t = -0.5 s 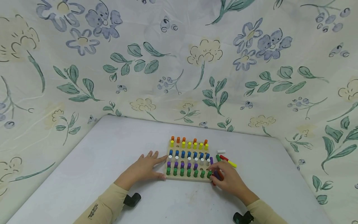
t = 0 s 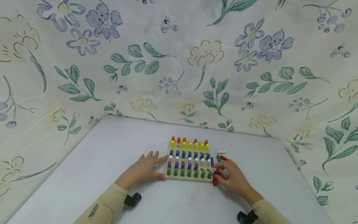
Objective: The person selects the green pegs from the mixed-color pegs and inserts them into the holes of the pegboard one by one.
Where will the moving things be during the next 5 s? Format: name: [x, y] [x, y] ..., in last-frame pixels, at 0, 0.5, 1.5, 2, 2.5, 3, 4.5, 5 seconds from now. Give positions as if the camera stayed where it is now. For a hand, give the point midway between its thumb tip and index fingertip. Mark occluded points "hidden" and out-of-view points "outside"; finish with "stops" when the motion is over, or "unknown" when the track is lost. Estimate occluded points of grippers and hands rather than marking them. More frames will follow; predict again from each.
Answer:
green peg: [219, 159] [219, 159] [219, 159] [219, 159] [219, 159] [219, 161] [219, 167] [219, 167]
right hand: [205, 171] [208, 167] [210, 163] [209, 160] stops

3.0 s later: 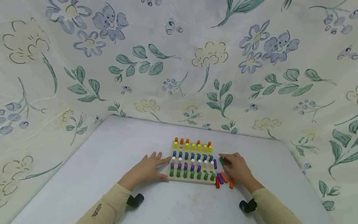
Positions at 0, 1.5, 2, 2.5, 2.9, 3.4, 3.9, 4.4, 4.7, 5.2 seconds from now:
green peg: [223, 162] [223, 168] [223, 168] [223, 165] [224, 165] [224, 166] [222, 167] [219, 167] [217, 167] [214, 170]
right hand: [212, 160] [212, 160] [213, 159] [213, 164] [213, 165] [213, 166] [211, 165] [208, 166] [206, 167] [205, 168]

